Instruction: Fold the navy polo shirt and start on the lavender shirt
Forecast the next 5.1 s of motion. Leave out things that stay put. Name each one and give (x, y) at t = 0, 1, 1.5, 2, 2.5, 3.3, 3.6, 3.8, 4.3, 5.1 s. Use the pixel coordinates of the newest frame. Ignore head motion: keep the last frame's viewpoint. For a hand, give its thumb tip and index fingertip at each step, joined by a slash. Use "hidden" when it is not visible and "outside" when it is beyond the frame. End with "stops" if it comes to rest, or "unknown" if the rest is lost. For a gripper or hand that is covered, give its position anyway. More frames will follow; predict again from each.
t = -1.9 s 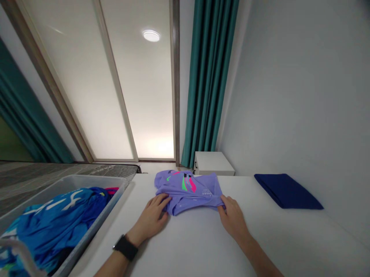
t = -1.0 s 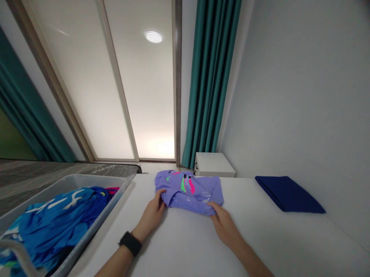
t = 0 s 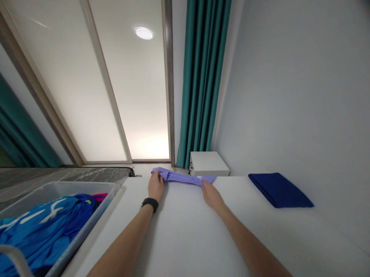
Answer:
lavender t-shirt: (184, 179) (182, 193) (181, 201) (183, 194) (181, 166) (180, 212) (180, 218) (181, 217) (195, 215) (184, 221)
left hand: (160, 177)/(163, 173) (151, 209)/(153, 204) (145, 209)/(150, 206) (151, 206)/(158, 207) (153, 164)/(157, 161) (141, 243)/(144, 247) (149, 235)/(158, 230) (167, 218)/(174, 204) (180, 211)/(180, 197) (157, 218)/(154, 202)
right hand: (203, 186)/(200, 183) (207, 208)/(200, 203) (209, 228)/(203, 228) (212, 213)/(206, 211) (205, 164)/(202, 156) (216, 232)/(210, 234) (218, 225)/(207, 222) (198, 212)/(188, 205) (210, 211)/(209, 197) (206, 216)/(206, 200)

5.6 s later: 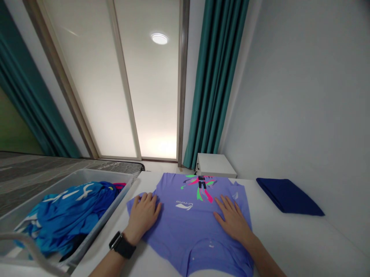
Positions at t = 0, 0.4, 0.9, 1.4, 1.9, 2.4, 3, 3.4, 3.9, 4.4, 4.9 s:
lavender t-shirt: (193, 215) (193, 215) (192, 215) (193, 213) (190, 212) (187, 213) (192, 213) (192, 212) (192, 212) (191, 209) (188, 209)
left hand: (161, 203)/(158, 200) (164, 206)/(164, 195) (163, 200)/(164, 190) (171, 181)/(170, 174) (165, 180)/(161, 174) (173, 186)/(170, 176) (185, 198)/(184, 187) (185, 198)/(184, 188) (185, 198)/(184, 187) (185, 198)/(184, 187) (157, 182)/(154, 177)

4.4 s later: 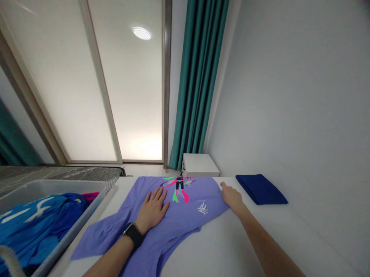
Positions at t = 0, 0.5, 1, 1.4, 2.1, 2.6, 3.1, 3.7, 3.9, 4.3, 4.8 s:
lavender t-shirt: (175, 214) (171, 214) (173, 210) (174, 211) (175, 201) (177, 207) (172, 207) (167, 205) stops
left hand: (168, 203)/(167, 191) (136, 189)/(133, 183) (127, 179)/(130, 183) (141, 198)/(143, 201) (130, 194)/(135, 193) (154, 198)/(160, 188) (157, 188)/(155, 180) (198, 187)/(198, 180) (204, 187)/(202, 180) stops
right hand: (224, 189)/(222, 187) (218, 191)/(219, 191) (218, 178)/(215, 183) (222, 199)/(214, 200) (219, 189)/(214, 187) (223, 198)/(218, 192) (222, 193)/(217, 188) (222, 199)/(218, 192) (221, 199)/(218, 194) (215, 188)/(216, 189) (218, 184)/(219, 185)

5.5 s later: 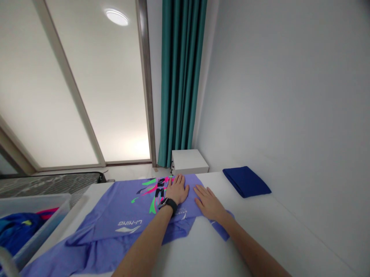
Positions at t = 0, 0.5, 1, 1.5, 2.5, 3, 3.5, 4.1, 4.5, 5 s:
lavender t-shirt: (149, 210) (150, 210) (147, 210) (155, 211) (152, 210) (156, 209) stops
left hand: (188, 185)/(185, 177) (188, 185)/(185, 177) (183, 185)/(180, 178) (131, 188)/(130, 181) (119, 187)/(118, 181) (106, 188)/(110, 182) (121, 190)/(122, 183) (109, 191)/(109, 192) (99, 191)/(103, 188) (124, 189)/(127, 182)
right hand: (194, 200)/(192, 189) (197, 181)/(192, 177) (191, 185)/(191, 177) (191, 185)/(192, 177) (168, 187)/(171, 178) unknown

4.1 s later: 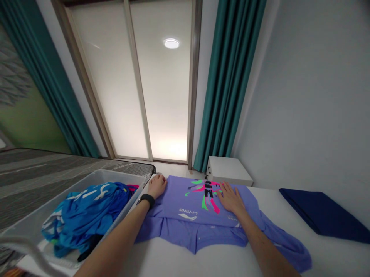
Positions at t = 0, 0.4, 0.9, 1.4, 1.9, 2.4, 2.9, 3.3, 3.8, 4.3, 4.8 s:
left hand: (165, 181)/(165, 181) (159, 179)/(161, 177) (176, 182)/(177, 177) (170, 179)/(171, 173) (176, 182)/(172, 176) (164, 177)/(165, 179) (171, 174)/(169, 172) (172, 173)/(172, 173) (175, 174)/(175, 172) (172, 173)/(172, 172) (166, 173)/(168, 171)

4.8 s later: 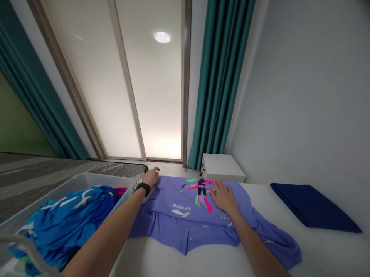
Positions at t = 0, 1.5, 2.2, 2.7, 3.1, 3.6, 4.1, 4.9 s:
lavender t-shirt: (194, 206) (194, 206) (201, 220) (201, 236) (199, 230) stops
left hand: (157, 173)/(160, 172) (189, 196)/(191, 189) (193, 239)/(196, 218) (187, 266)/(192, 237) (180, 224)/(182, 208) (177, 223)/(179, 206) stops
right hand: (211, 190)/(213, 182) (211, 214)/(206, 201) (218, 243)/(214, 219) (220, 276)/(217, 245) (219, 236)/(219, 216) (223, 239)/(221, 218) (226, 241)/(225, 220) (226, 241)/(224, 221)

